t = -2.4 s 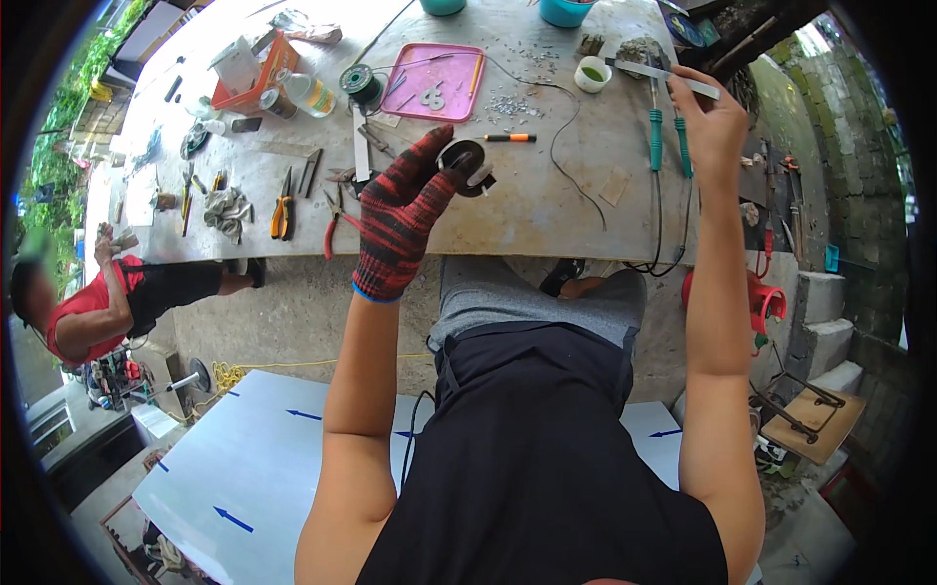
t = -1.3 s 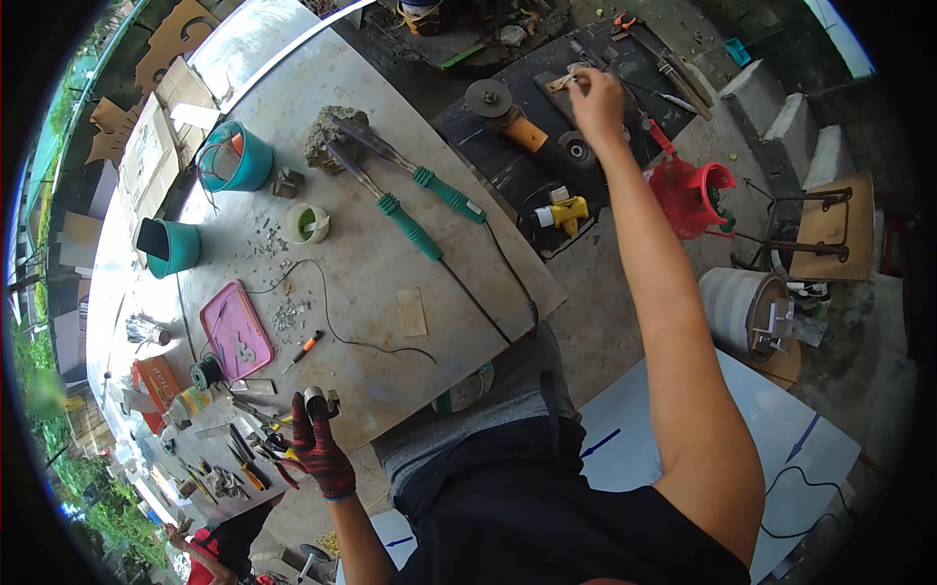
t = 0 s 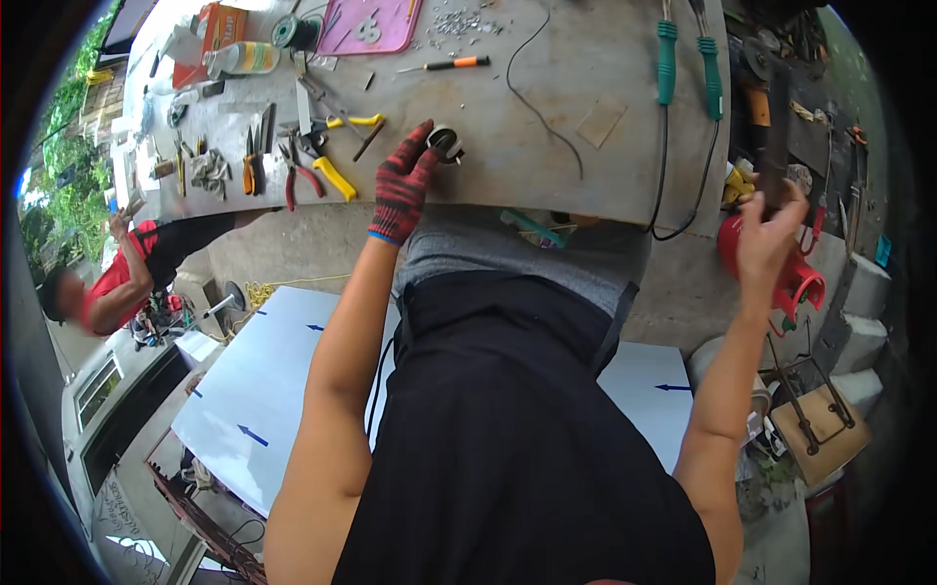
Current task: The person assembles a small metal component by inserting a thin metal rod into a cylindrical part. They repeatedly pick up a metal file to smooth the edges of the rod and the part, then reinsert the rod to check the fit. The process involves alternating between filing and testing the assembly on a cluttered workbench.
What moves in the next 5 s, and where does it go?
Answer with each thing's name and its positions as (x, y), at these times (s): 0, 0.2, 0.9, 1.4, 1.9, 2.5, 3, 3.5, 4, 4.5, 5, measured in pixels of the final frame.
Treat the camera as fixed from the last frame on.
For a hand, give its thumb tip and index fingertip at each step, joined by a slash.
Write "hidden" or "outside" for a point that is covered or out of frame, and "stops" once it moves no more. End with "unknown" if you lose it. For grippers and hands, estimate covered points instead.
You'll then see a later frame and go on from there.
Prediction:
heavy soldering iron with bent tip: (777, 139) (575, 185) (507, 210) (503, 205) (500, 200) (508, 195) stops
left hand: (436, 154)/(428, 126) (436, 152)/(431, 124) (444, 145)/(445, 119) (446, 146)/(448, 121) (449, 146)/(453, 120) (458, 140)/(463, 116) (450, 146)/(448, 128) (461, 164)/(448, 133) stops
right hand: (771, 184)/(790, 172) (590, 248)/(603, 206) (533, 263)/(529, 223) (537, 259)/(527, 217) (551, 252)/(527, 211) (567, 231)/(529, 190) (564, 229)/(528, 188) (566, 230)/(530, 188) (566, 227)/(530, 185) (570, 223)/(530, 182) (576, 216)/(531, 178)

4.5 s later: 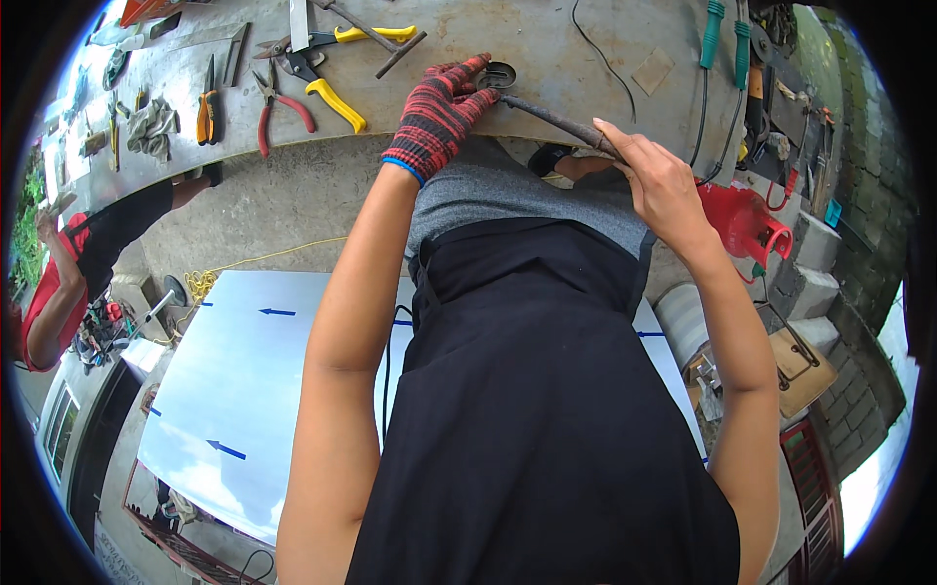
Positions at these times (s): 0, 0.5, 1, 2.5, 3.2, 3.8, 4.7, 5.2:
heavy soldering iron with bent tip: (565, 126) (567, 124) (567, 126) (617, 135) (656, 129) (829, 162) (807, 111) (805, 110)
left hand: (496, 97)/(485, 59) (496, 98)/(486, 60) (497, 97)/(488, 59) (489, 106)/(483, 62) (453, 114)/(458, 57) (463, 120)/(468, 60) (338, 137)/(334, 107) (336, 134)/(332, 107)
right hand: (628, 164)/(601, 118) (635, 158)/(602, 113) (631, 165)/(603, 118) (646, 205)/(647, 148) (659, 195)/(668, 151) (796, 187)/(804, 186) (797, 128)/(806, 131) (795, 129)/(804, 132)

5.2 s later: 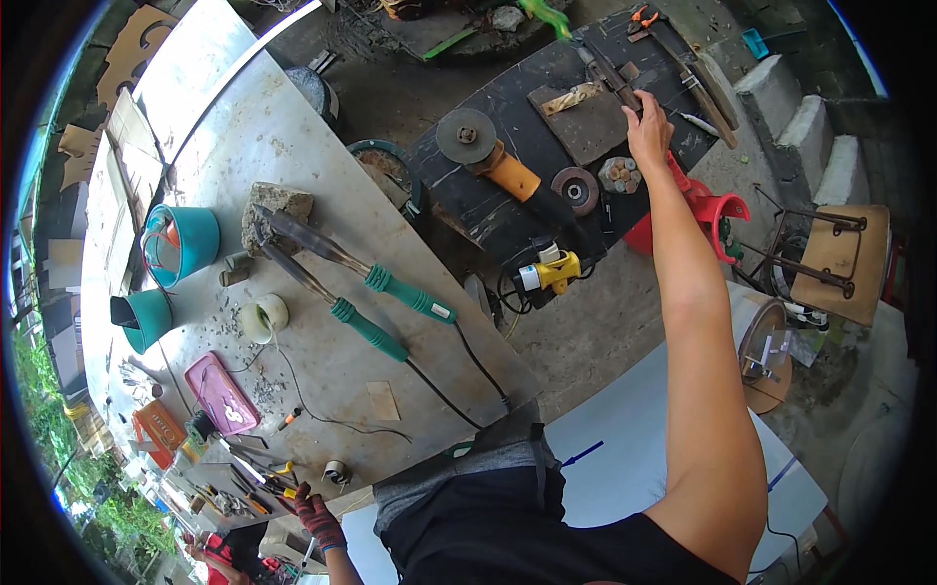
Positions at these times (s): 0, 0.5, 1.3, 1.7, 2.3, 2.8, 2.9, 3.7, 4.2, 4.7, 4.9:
S-shaped metal component with pins: (337, 472) (337, 472) (337, 472) (337, 472) (337, 472) (337, 472) (337, 472) (354, 514) (366, 546) stops
heavy soldering iron with bent tip: (609, 75) (610, 77) (611, 77) (609, 77) (610, 78) (616, 104) (616, 104) hidden hidden hidden hidden
left hand: (316, 498)/(303, 485) (316, 498)/(303, 483) (315, 497)/(303, 482) (316, 497)/(304, 483) (314, 497)/(303, 482) (341, 480)/(312, 453) (352, 474)/(319, 448) (371, 509)/(332, 514) (384, 539)/(345, 550) stops
right hand: (626, 106)/(638, 92) (625, 111)/(635, 93) (626, 112)/(633, 95) (624, 113)/(633, 96) (622, 116)/(637, 95) (648, 150)/(673, 137) (642, 189)/(663, 171) (387, 553)/(378, 559) (388, 564)/(382, 572) stops

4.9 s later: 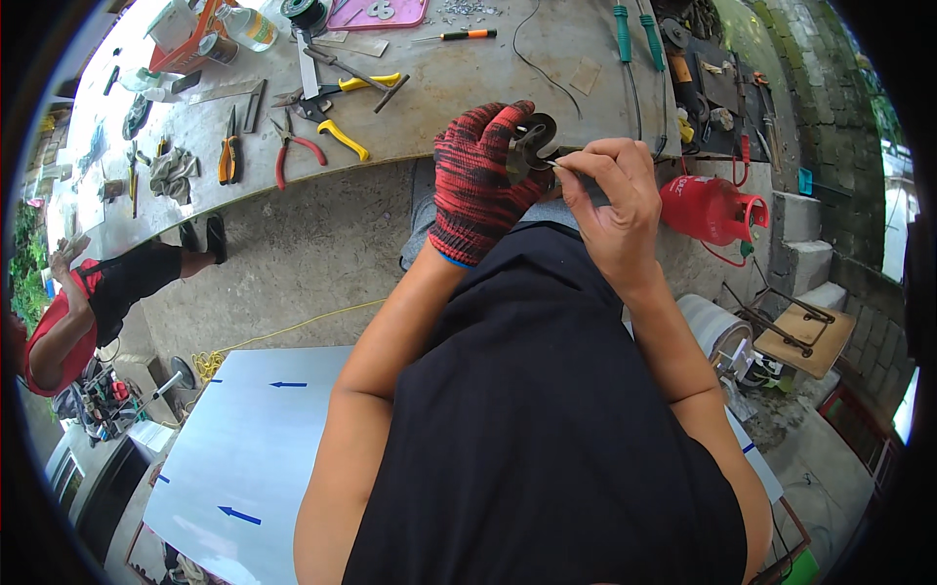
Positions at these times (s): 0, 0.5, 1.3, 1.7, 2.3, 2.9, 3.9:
S-shaped metal component with pins: (533, 142) (516, 140) (516, 146) (513, 139) (514, 142) (515, 151) (507, 145)
left hand: (540, 166)/(532, 107) (532, 158)/(510, 101) (527, 167)/(509, 111) (529, 160)/(505, 103) (529, 164)/(506, 107) (533, 172)/(508, 117) (523, 174)/(495, 123)
right hand: (564, 172)/(569, 162) (589, 171)/(600, 151) (549, 178)/(553, 160) (569, 169)/(570, 150) (566, 175)/(571, 160) (543, 187)/(546, 176) (564, 167)/(569, 143)

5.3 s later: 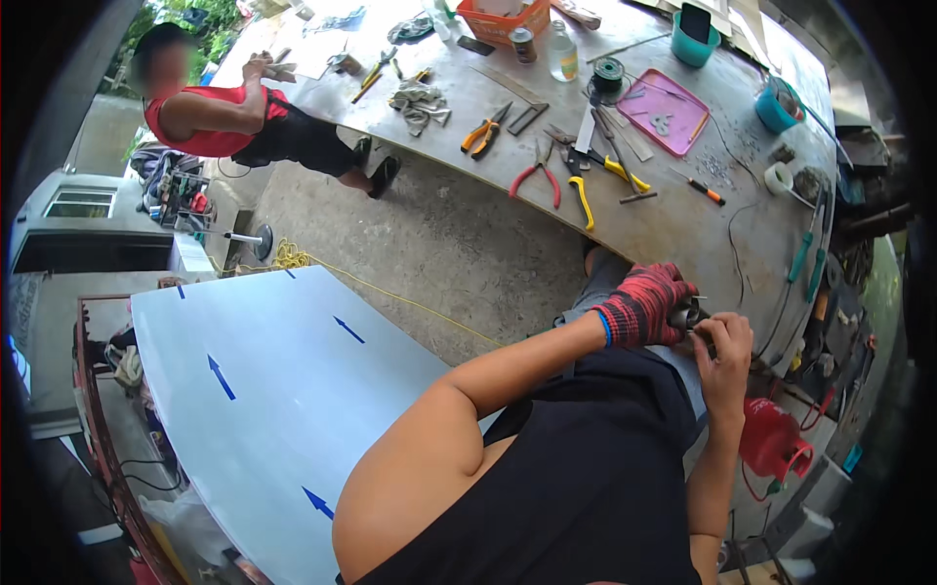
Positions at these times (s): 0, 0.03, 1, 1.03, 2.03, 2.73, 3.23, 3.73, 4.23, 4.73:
S-shaped metal component with pins: (685, 314) (683, 313) (664, 248) (665, 248) (715, 297) (726, 320) (722, 316) stops
left hand: (675, 339)/(689, 290) (674, 339)/(688, 289) (661, 277)/(668, 223) (661, 275)/(668, 222) (695, 323)/(714, 263) (700, 335)/(734, 296) (695, 336)/(729, 291) stops
right hand: (700, 335)/(707, 327) (698, 336)/(705, 328) (718, 330)/(743, 307) (717, 330)/(741, 309) (719, 346)/(736, 332) (724, 349)/(739, 337) (720, 344)/(730, 333) stops

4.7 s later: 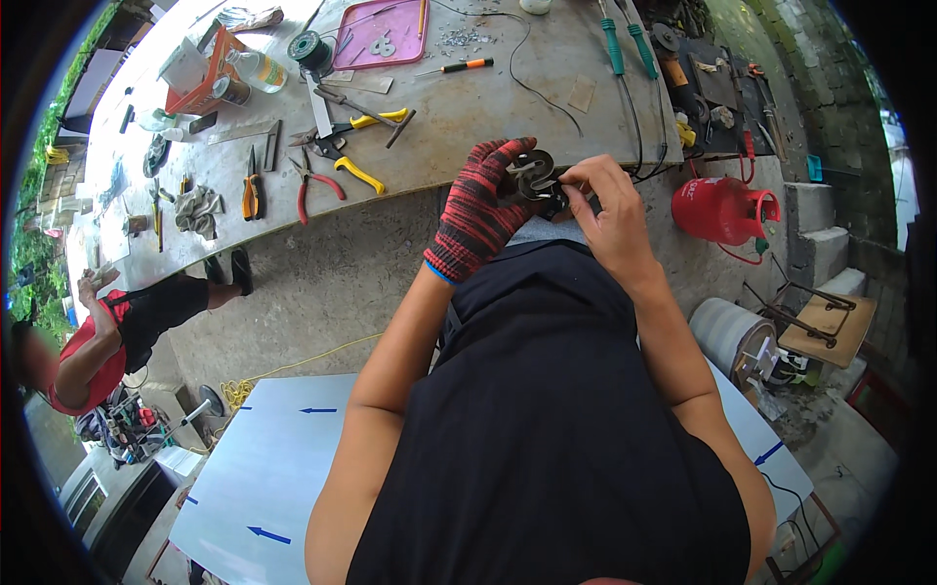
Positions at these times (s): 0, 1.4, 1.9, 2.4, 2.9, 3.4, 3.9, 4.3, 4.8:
S-shaped metal component with pins: (534, 174) (523, 165) (631, 146) (667, 137) (669, 146) (675, 138) stops
left hand: (538, 208)/(533, 141) (525, 194)/(513, 143) (613, 180)/(617, 133) (648, 163)/(647, 129) (652, 175)/(652, 139) (638, 159)/(640, 129) (638, 191)/(624, 173) (640, 222)/(628, 206) (608, 272)/(599, 270)
right hand: (570, 192)/(571, 178) (575, 188)/(579, 176) (668, 153)/(674, 146) (749, 172)/(751, 168) (735, 154)/(735, 148) (707, 108)/(706, 102) (652, 85)/(664, 78) (690, 124)/(694, 116) (754, 237)/(760, 236)

